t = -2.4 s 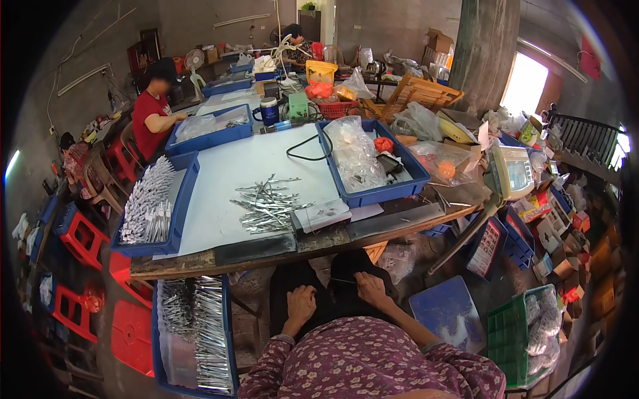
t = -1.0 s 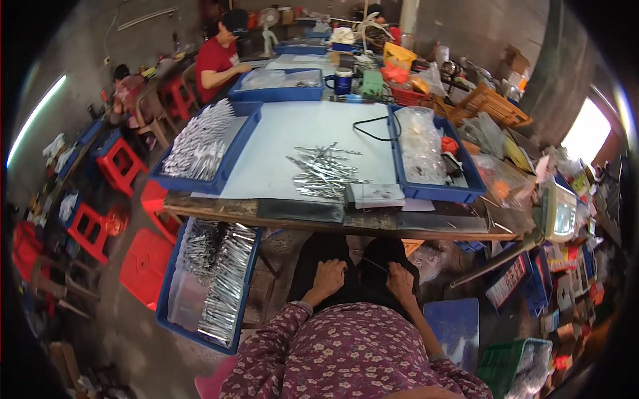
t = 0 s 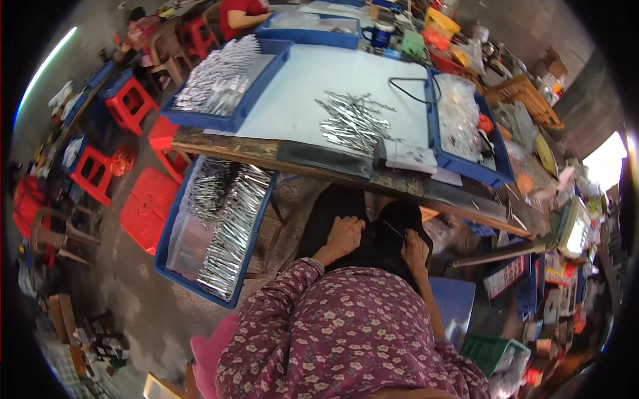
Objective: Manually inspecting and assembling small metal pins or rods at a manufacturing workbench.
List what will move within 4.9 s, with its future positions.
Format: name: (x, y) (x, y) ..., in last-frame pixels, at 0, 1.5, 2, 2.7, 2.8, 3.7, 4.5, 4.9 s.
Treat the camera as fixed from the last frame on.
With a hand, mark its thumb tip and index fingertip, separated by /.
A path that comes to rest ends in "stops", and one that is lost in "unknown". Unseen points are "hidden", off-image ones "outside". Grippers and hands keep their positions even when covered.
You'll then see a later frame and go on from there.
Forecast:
metal hand tool with dark brown handle: (401, 235) (397, 236) (398, 236) (398, 236) (398, 235) (433, 187) (451, 181) (442, 182)
slim silver metal rod: hidden hidden hidden hidden hidden (349, 127) (403, 170) (411, 197)
small white sleeve piece: hidden hidden hidden hidden hidden (406, 192) (422, 178) (413, 186)
left hand: (360, 229)/(359, 230) (355, 149)/(365, 138) (347, 142)/(355, 136) (341, 138)/(344, 132) (341, 138)/(344, 133) (338, 129)/(338, 125) (395, 163)/(395, 159) (404, 186)/(405, 184)
right hand: (406, 241)/(406, 233) (403, 240)/(404, 232) (404, 241)/(405, 232) (404, 240)/(405, 232) (404, 240)/(405, 232) (408, 201)/(406, 193) (425, 185)/(426, 181) (421, 188)/(420, 186)

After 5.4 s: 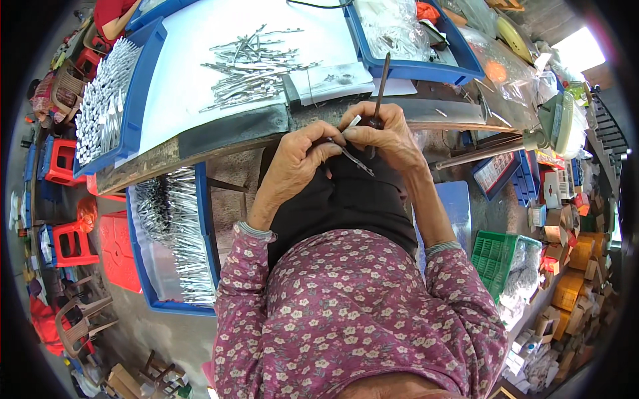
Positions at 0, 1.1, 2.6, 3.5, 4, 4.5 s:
metal hand tool with dark brown handle: (378, 103) (365, 155) (367, 40) (350, 51) (375, 45) (388, 117)
slim silver metal rod: (349, 156) (340, 137) (321, 87) (318, 90) (331, 87) (333, 83)
small white sleeve piece: (353, 123) (338, 126) hidden hidden hidden hidden
left hand: (338, 145)/(341, 143) (325, 124)/(329, 118) (315, 87)/(313, 84) (316, 88)/(315, 87) (315, 85)/(314, 83) (327, 85)/(327, 81)
right hand: (348, 132)/(344, 127) (356, 144)/(354, 128) (336, 57)/(332, 49) (332, 65)/(346, 63) (351, 60)/(366, 62) (382, 119)/(387, 120)

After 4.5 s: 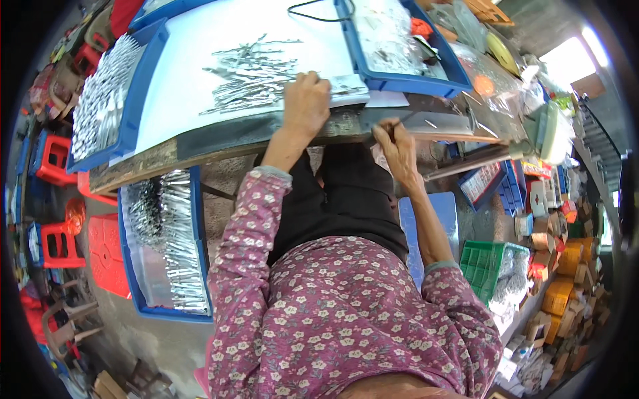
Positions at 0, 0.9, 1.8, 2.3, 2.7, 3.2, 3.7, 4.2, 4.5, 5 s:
metal hand tool with dark brown handle: (384, 128) (377, 163) (375, 164) (407, 46) (380, 51) (388, 46) (400, 63) (384, 84) (366, 112) (369, 134)
slim silver metal rod: (339, 92) (194, 94) (188, 101) stops
slim silver metal rod: hidden hidden hidden (231, 95) (245, 102) (284, 107) (336, 127) (348, 135) (342, 132) (342, 131)
small white sleeve piece: hidden hidden hidden hidden hidden hidden (379, 82) (345, 114) (342, 126) (341, 128)
left hand: (328, 95)/(328, 91) (188, 104)/(187, 103) (207, 114)/(206, 110) (212, 98)/(215, 91) (230, 107)/(230, 99) (266, 112)/(268, 104) (310, 124)/(316, 117) (325, 132)/(325, 118) stops
right hand: (379, 130)/(383, 131) (367, 177)/(376, 177) (366, 175)/(375, 173) (415, 70)/(411, 65) (395, 63)/(397, 60) (399, 62)/(399, 56) (382, 76)/(377, 70) (358, 108)/(361, 105) (361, 132)/(363, 128) (366, 137)/(366, 133)

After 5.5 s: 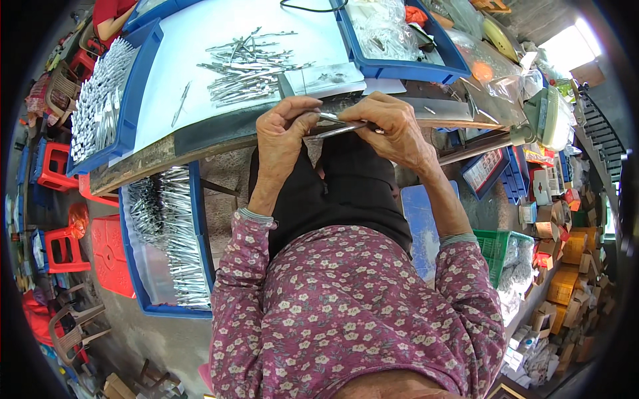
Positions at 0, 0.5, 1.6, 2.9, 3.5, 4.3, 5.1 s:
metal hand tool with dark brown handle: (344, 130) (337, 89) (363, 25) (387, 125) (362, 153) (369, 149) (371, 148)
slim silver metal rod: (330, 117) (325, 87) (322, 84) (329, 82) (337, 75) (175, 102) (176, 107)
left hand: (317, 116)/(318, 103) (312, 93)/(314, 82) (306, 88)/(305, 87) (309, 85)/(309, 83) (326, 78)/(325, 75) (170, 109)/(171, 108) (224, 94)/(224, 90)
right hand: (355, 126)/(349, 115) (352, 90)/(345, 83) (330, 39)/(340, 38) (366, 135)/(374, 132) (355, 165)/(364, 164) (358, 163)/(366, 162) (359, 163)/(369, 161)

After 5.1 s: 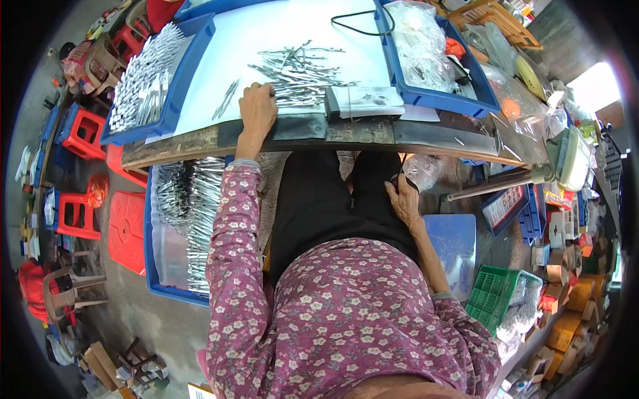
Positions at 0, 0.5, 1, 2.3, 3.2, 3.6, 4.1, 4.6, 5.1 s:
metal hand tool with dark brown handle: (400, 171) (449, 125) (415, 63) (431, 48) (435, 50) (435, 50) (433, 55) (418, 66) (415, 66)
left hand: (271, 97)/(271, 94) (266, 100)/(268, 95) (261, 100)/(262, 98) stops
right hand: (388, 184)/(397, 183) (434, 137)/(436, 131) (425, 74)/(425, 72) (430, 63)/(436, 53) (429, 63)/(434, 59) (436, 59)/(442, 52) (437, 67)/(438, 61) (428, 77)/(430, 75) (427, 79)/(429, 77)

